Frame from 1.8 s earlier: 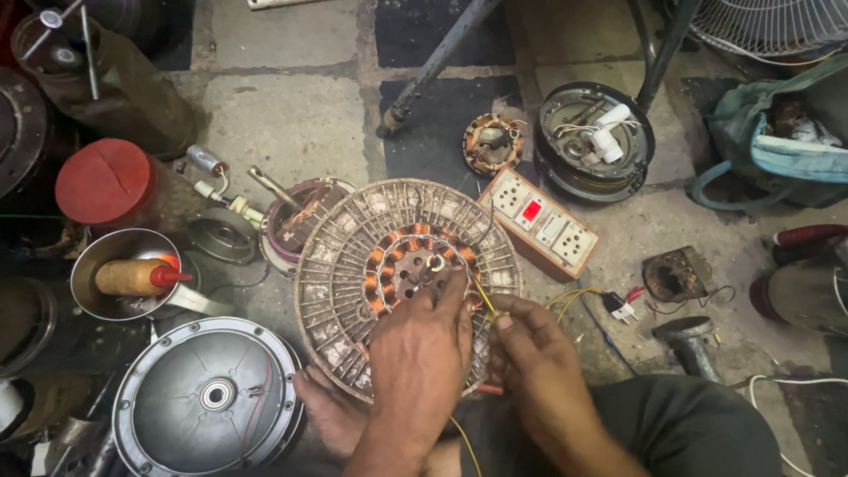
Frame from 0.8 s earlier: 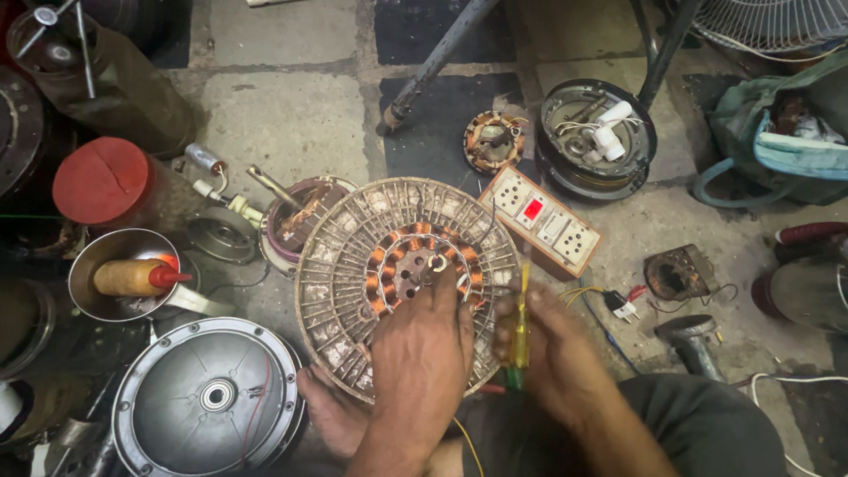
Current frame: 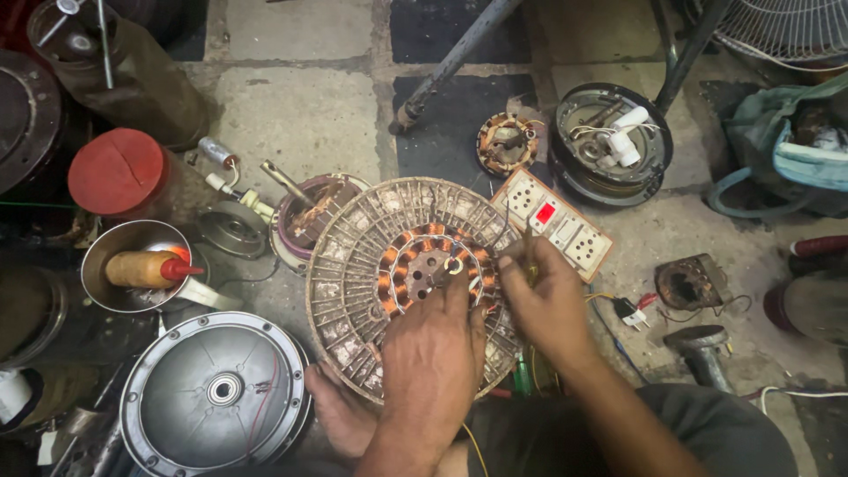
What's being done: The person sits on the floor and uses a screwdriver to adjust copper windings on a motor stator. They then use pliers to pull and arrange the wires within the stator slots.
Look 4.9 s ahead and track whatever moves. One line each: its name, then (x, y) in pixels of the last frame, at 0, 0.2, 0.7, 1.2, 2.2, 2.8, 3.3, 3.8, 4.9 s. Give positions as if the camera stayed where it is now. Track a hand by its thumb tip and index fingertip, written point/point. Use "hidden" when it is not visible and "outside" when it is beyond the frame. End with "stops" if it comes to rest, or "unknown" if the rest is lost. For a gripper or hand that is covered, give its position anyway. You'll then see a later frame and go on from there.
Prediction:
yellow screwdriver: (530, 258) (527, 264) (548, 255) (539, 256) (541, 252) (538, 259) (578, 321) stops
green-handled scissors: hidden hidden hidden hidden hidden outside outside outside (818, 422)
left hand: (477, 317)/(460, 275) (479, 317)/(460, 275) (481, 313)/(463, 267) (487, 320)/(474, 280) (496, 321)/(499, 288) (511, 291)/(502, 284) (517, 299)/(510, 277) (514, 299)/(504, 290) (521, 292)/(517, 270)
right hand: (502, 262)/(502, 258) (493, 267)/(495, 265) (518, 254)/(512, 254) (507, 256)/(507, 257) (514, 252)/(512, 256) (517, 256)/(515, 263) (494, 381)/(507, 356) (494, 406)/(499, 372) (831, 430)/(839, 419)

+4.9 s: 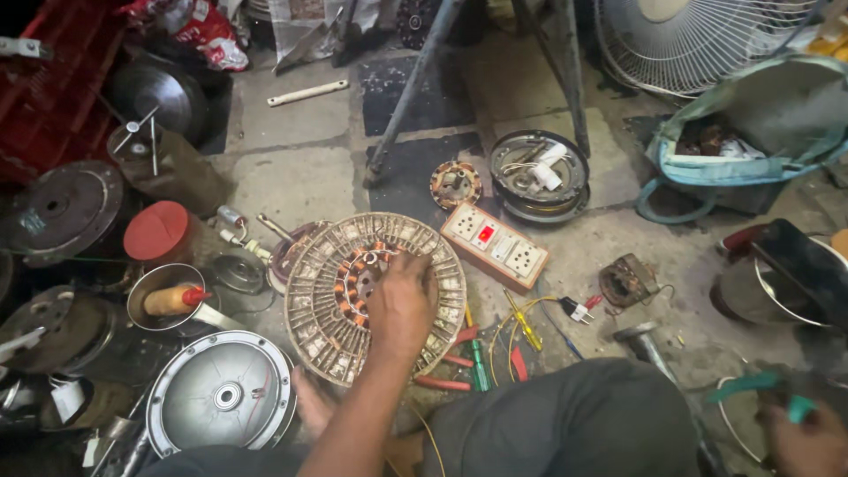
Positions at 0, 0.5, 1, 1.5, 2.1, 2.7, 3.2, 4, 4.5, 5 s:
green-handled scissors: (768, 391) (507, 322) (499, 306) (491, 309) (484, 311) (490, 305) (486, 310) stops
right hand: (777, 395)/(790, 387) (508, 358)/(503, 336) (509, 345)/(502, 313) (497, 345)/(488, 333) (498, 340)/(488, 318) (498, 336)/(491, 314) (497, 339)/(488, 321) (496, 339)/(490, 315) (497, 343)/(483, 311) (493, 340)/(488, 326)

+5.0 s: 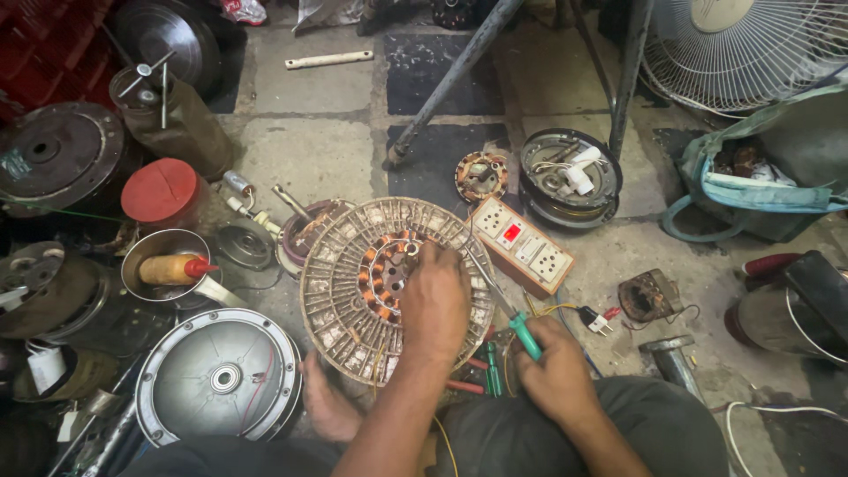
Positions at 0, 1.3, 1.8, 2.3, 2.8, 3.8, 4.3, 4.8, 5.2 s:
green-handled scissors: (517, 319) (538, 311) (528, 317) (538, 308) (541, 321) (541, 342) stops
left hand: (462, 267)/(456, 265) (463, 265)/(457, 266) (463, 259)/(459, 256) (463, 262)/(459, 252) (427, 315)/(423, 299) (458, 434)/(461, 419) (456, 405)/(455, 389) (451, 268)/(452, 269) (452, 265)/(455, 266)
right hand: (525, 353)/(520, 338) (538, 350)/(532, 328) (535, 356)/(524, 322) (538, 348)/(527, 320) (547, 350)/(553, 327) (469, 245)/(469, 244) (478, 247)/(475, 235) (477, 255)/(469, 240) (470, 270)/(464, 248)

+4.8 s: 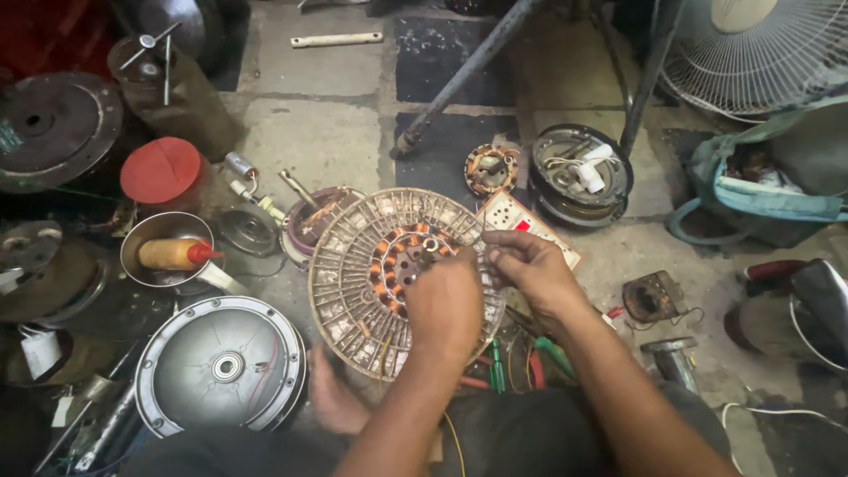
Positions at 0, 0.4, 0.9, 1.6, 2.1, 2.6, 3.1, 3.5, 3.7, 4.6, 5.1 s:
small dark piece of sandpaper: hidden hidden hidden hidden hidden (520, 376) (493, 262) (492, 252) (496, 262) (555, 248) (517, 258)
left hand: (467, 267)/(468, 268) (469, 264)/(471, 265) (465, 264)/(467, 267) (474, 265)/(466, 268) (471, 267)/(466, 264) (476, 309)/(469, 279) (470, 293)/(467, 250) stops
right hand: (492, 254)/(484, 238) (486, 270)/(481, 247) (552, 227)/(551, 214) (495, 264)/(495, 253) (466, 438)/(462, 414) (505, 393)/(507, 375) (493, 261)/(489, 259) (492, 252)/(489, 253) (500, 248)/(495, 254) (563, 235)/(558, 237) (521, 263)/(518, 247)

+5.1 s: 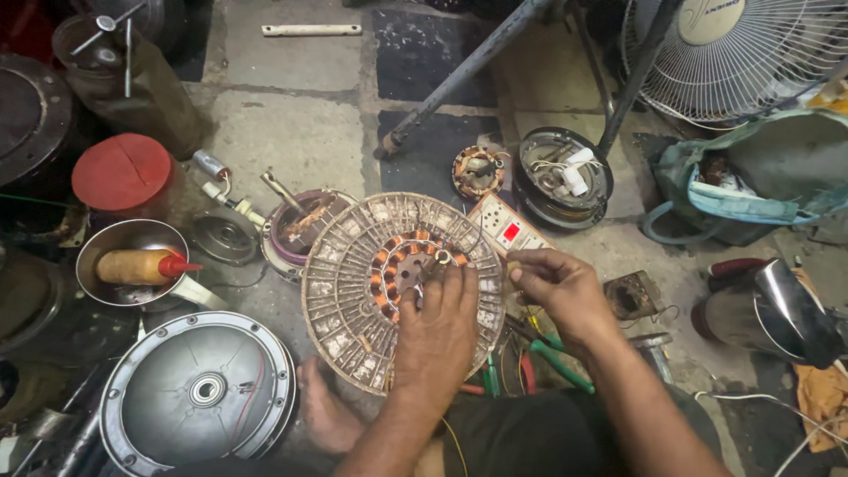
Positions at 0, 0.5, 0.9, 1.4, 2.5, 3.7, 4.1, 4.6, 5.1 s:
small dark piece of sandpaper: (511, 269) (479, 251) (505, 257) (526, 235) (481, 257) (486, 266) (477, 264) (552, 261) (487, 259)
right hand: (516, 274)/(512, 257) (483, 260)/(478, 240) (514, 256)/(510, 249) (518, 250)/(515, 235) (490, 262)/(488, 246) (502, 261)/(496, 255) (483, 275)/(478, 268) (557, 269)/(549, 260) (496, 272)/(492, 260)

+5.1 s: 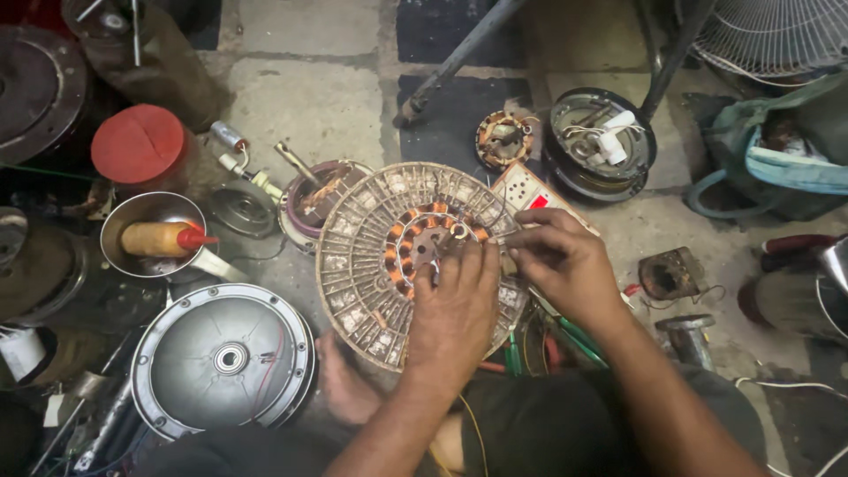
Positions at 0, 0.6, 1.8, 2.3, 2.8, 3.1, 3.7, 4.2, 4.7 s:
small dark piece of sandpaper: (509, 241) (550, 237) (554, 224) (542, 234) (530, 244) (512, 241) (529, 237) (531, 237) (546, 260)
right hand: (519, 256)/(515, 243) (547, 241)/(546, 227) (559, 232)/(557, 214) (552, 252)/(540, 233) (535, 242)/(534, 219) (513, 248)/(515, 214) (530, 239)/(534, 212) (528, 242)/(532, 212) (566, 261)/(564, 260)

